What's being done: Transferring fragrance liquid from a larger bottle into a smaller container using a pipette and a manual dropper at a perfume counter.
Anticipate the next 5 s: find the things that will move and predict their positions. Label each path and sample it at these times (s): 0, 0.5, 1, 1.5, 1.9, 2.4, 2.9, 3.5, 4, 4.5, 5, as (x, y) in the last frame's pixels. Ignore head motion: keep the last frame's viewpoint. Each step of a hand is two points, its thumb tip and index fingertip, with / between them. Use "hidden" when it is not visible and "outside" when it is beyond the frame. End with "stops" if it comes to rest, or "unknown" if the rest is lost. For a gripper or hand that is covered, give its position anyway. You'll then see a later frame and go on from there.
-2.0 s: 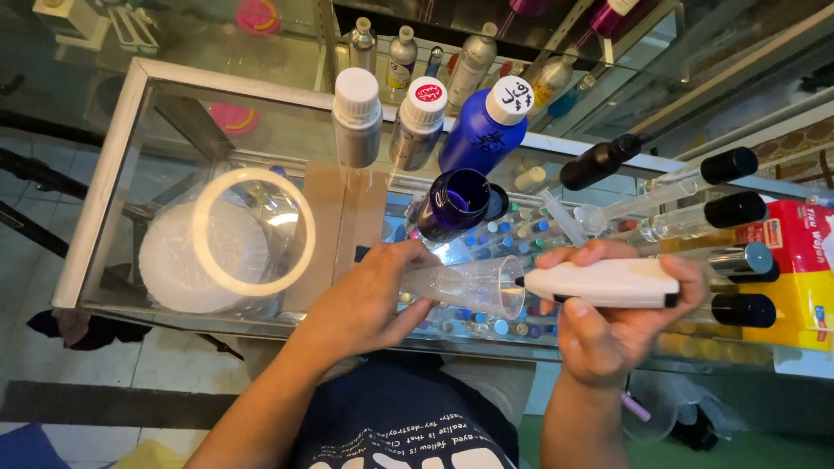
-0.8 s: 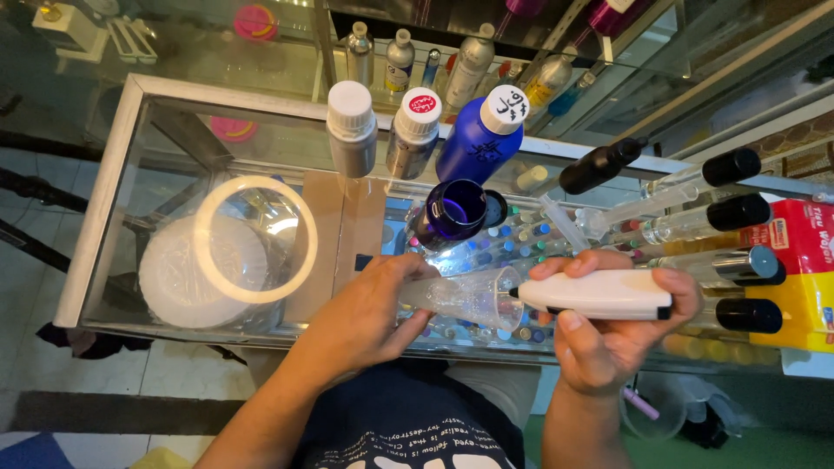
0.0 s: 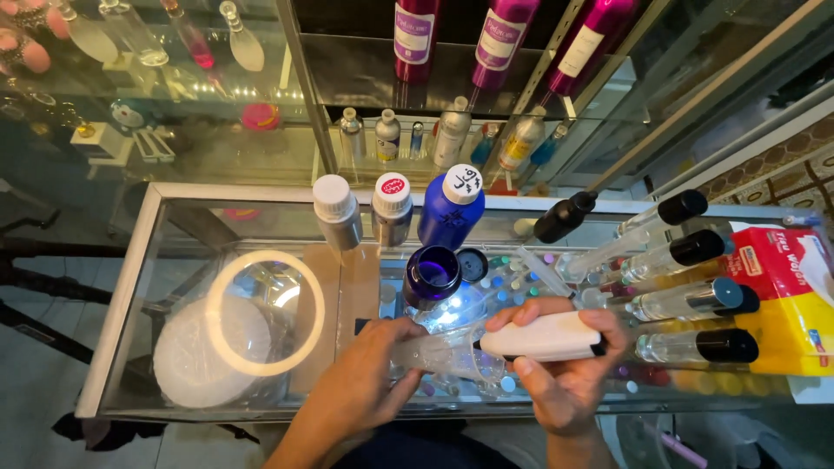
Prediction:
white handheld electric mixer: (540, 337) (566, 338) (560, 339) (550, 336) (576, 341) (552, 343) (576, 346) (564, 343) (549, 350) (590, 345) (563, 342)
right hand: (525, 357)/(580, 319) (547, 357)/(609, 321) (544, 357)/(606, 320) (534, 356)/(590, 317) (564, 360)/(624, 324) (536, 359)/(594, 323) (558, 360)/(622, 328) (547, 360)/(610, 325) (533, 367)/(589, 330) (573, 362)/(645, 330) (547, 360)/(604, 323)

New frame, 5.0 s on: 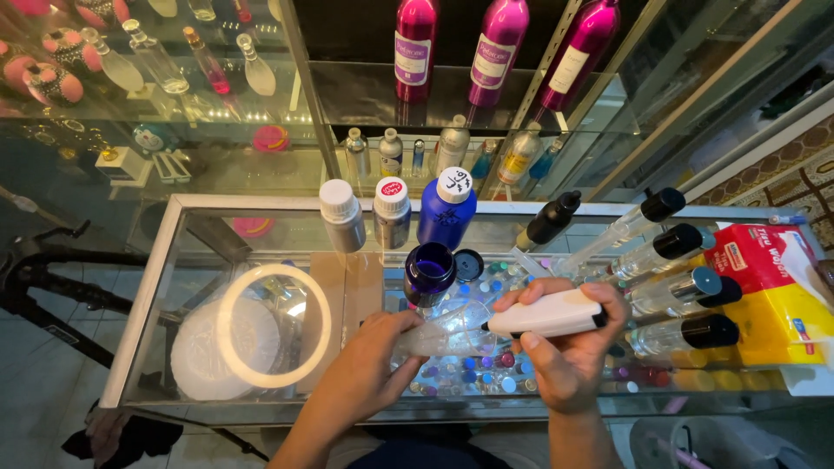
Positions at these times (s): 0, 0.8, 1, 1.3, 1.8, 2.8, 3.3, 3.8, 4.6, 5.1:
white handheld electric mixer: (545, 315) (565, 312) (566, 311) (536, 312) (545, 314) (533, 316) (529, 317) (556, 315) (584, 345) (586, 334)
right hand: (531, 332)/(580, 296) (555, 332)/(609, 296) (553, 331)/(610, 296) (526, 333)/(577, 296) (539, 332)/(590, 295) (529, 333)/(578, 297) (505, 340)/(574, 296) (556, 328)/(604, 293) (576, 356)/(638, 334) (579, 341)/(640, 319)

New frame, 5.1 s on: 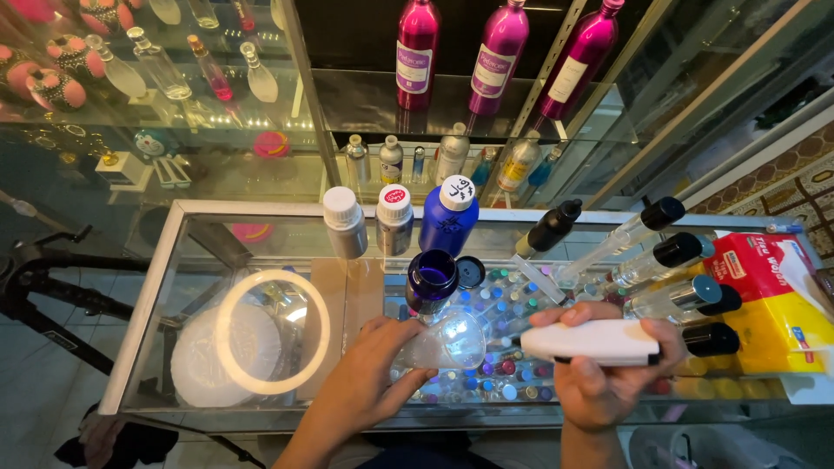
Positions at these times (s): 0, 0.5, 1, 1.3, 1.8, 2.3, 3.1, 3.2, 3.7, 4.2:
clear plastic measuring cup: (440, 344) (439, 343) (427, 336) (418, 338) (414, 337) (411, 338) (304, 286) (304, 286) (312, 282) (312, 282)
white handheld electric mixer: (589, 343) (593, 327) (769, 386) (568, 288) (516, 294) (515, 290) (545, 302) stops
black round jar lid: (469, 272) (469, 272) (469, 272) (469, 272) (469, 272) (469, 272) (471, 297) (471, 297) (472, 302) (493, 305)
left hand: (433, 371)/(426, 332) (430, 370)/(423, 329) (424, 362)/(416, 323) (423, 360)/(418, 319) (421, 360)/(419, 319) (421, 362)/(418, 322) (338, 306)/(287, 277) (337, 306)/(286, 276) (362, 331)/(266, 314) (453, 308)/(409, 256)
right hand: (580, 349)/(641, 328) (593, 337)/(646, 310) (768, 342)/(822, 405) (560, 329)/(601, 280) (517, 320)/(521, 285) (508, 315)/(516, 287) (466, 319)/(476, 313) (466, 319)/(476, 314) (464, 321)/(470, 308) (480, 320)/(498, 286)

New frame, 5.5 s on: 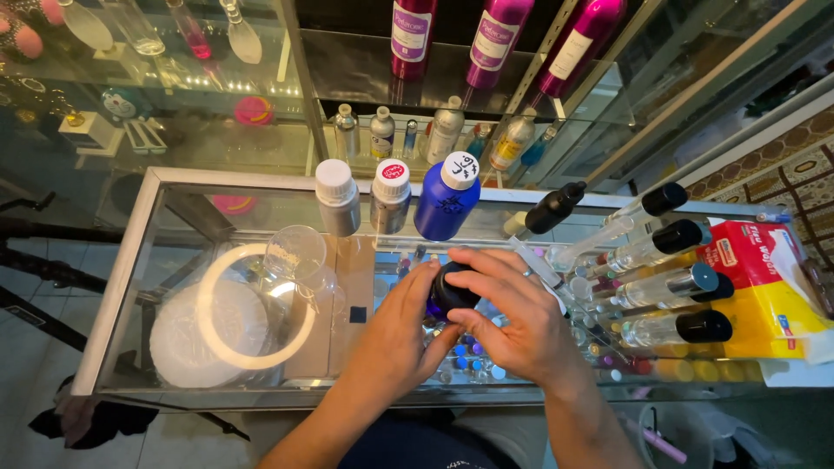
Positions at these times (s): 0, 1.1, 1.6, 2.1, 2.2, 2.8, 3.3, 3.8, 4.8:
dark blue wide-mouth jar: (443, 298) (442, 303) (443, 302) (444, 302) (443, 302) (443, 303) (443, 303) (449, 307) (493, 212)
black round jar lid: (456, 284) (454, 288) (453, 288) (456, 289) (455, 287) (455, 288) (456, 289) (461, 295) (505, 194)
left hand: (461, 326)/(437, 269) (455, 326)/(435, 269) (453, 324)/(432, 269) (456, 327)/(433, 268) (458, 329)/(434, 269) (458, 328)/(434, 269) (455, 328)/(434, 268) (457, 331)/(439, 273) (474, 346)/(440, 279)
right hand: (450, 310)/(451, 277) (449, 309)/(452, 276) (434, 312)/(464, 283) (442, 317)/(462, 282) (456, 313)/(460, 284) (458, 317)/(460, 279) (451, 314)/(452, 280) (444, 323)/(456, 282) (497, 212)/(509, 176)

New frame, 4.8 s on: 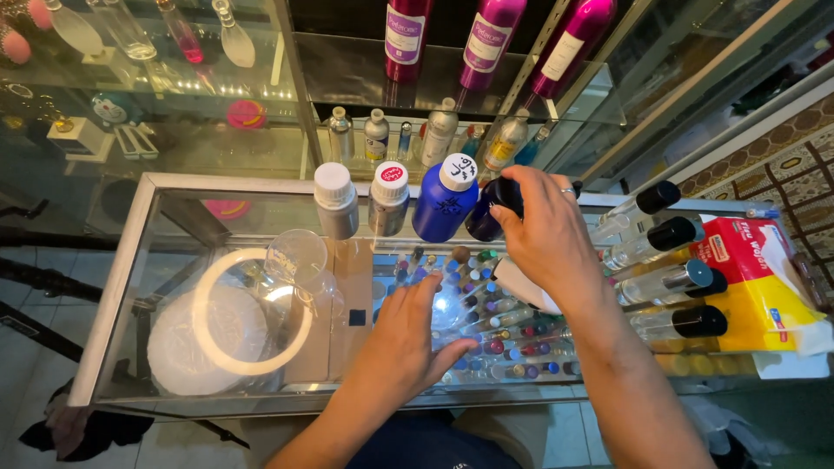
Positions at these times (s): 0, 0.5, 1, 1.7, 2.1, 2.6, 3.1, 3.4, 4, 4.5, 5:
small black dropper bottle: hidden hidden (543, 214) (562, 206) (450, 322) (441, 325) (442, 326) (440, 318) (436, 313) (433, 307) (430, 295)
black dropper cap with pipette: (575, 189) (569, 194) (565, 197) (596, 200) (476, 314) (472, 311) (467, 315) (469, 303) (465, 296) (461, 285) (455, 278)
left hand: (475, 346)/(440, 279) (475, 344)/(441, 278) (474, 344)/(443, 280) (474, 343)/(447, 282) (474, 356)/(451, 290) (465, 343)/(444, 309) (464, 343)/(444, 312) (460, 336)/(446, 302) (443, 331)/(440, 298) (437, 328)/(435, 295) (439, 314)/(427, 277)
right hand: (495, 211)/(506, 176) (495, 212)/(508, 168) (555, 210)/(555, 175) (571, 206)/(580, 185) (464, 328)/(461, 303) (463, 321)/(461, 303) (473, 328)/(463, 312) (462, 343)/(455, 287) (464, 321)/(447, 274) (462, 294)/(455, 275) (458, 274)/(455, 261)

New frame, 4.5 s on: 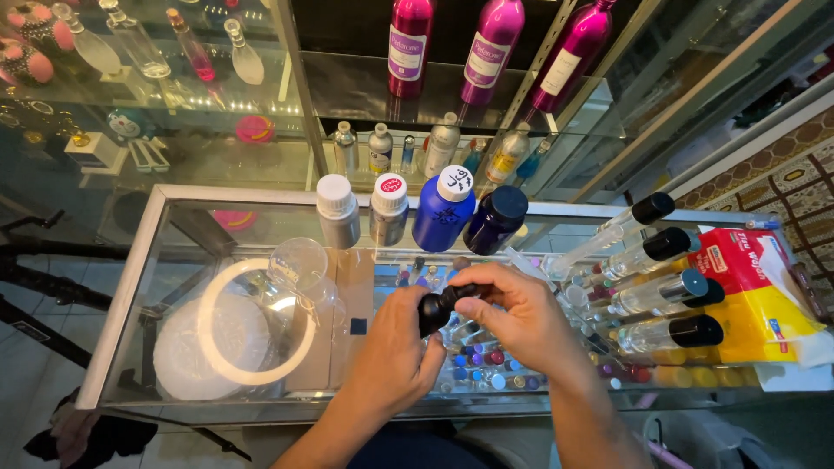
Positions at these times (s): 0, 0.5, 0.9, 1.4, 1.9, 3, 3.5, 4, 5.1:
small black dropper bottle: (431, 314) (429, 302) (427, 301) (428, 301) (428, 301) (427, 277) (422, 274) (417, 272) (413, 272)
black dropper cap with pipette: (459, 293) (453, 285) (450, 284) (450, 285) (451, 286) (447, 262) (476, 247) (488, 242) (490, 239)
left hand: (436, 335)/(433, 303) (438, 321)/(426, 285) (440, 320)/(426, 285) (440, 321)/(423, 283) (438, 320)/(423, 283) (431, 292)/(422, 255) (429, 290)/(422, 251) (430, 289)/(416, 248) (400, 344)/(350, 342)
right hand: (460, 301)/(453, 283) (456, 282)/(453, 270) (453, 285)/(450, 273) (455, 286)/(452, 272) (460, 289)/(453, 269) (452, 260)/(452, 256) (481, 248)/(481, 238) (502, 243)/(500, 228) (505, 237)/(503, 223)

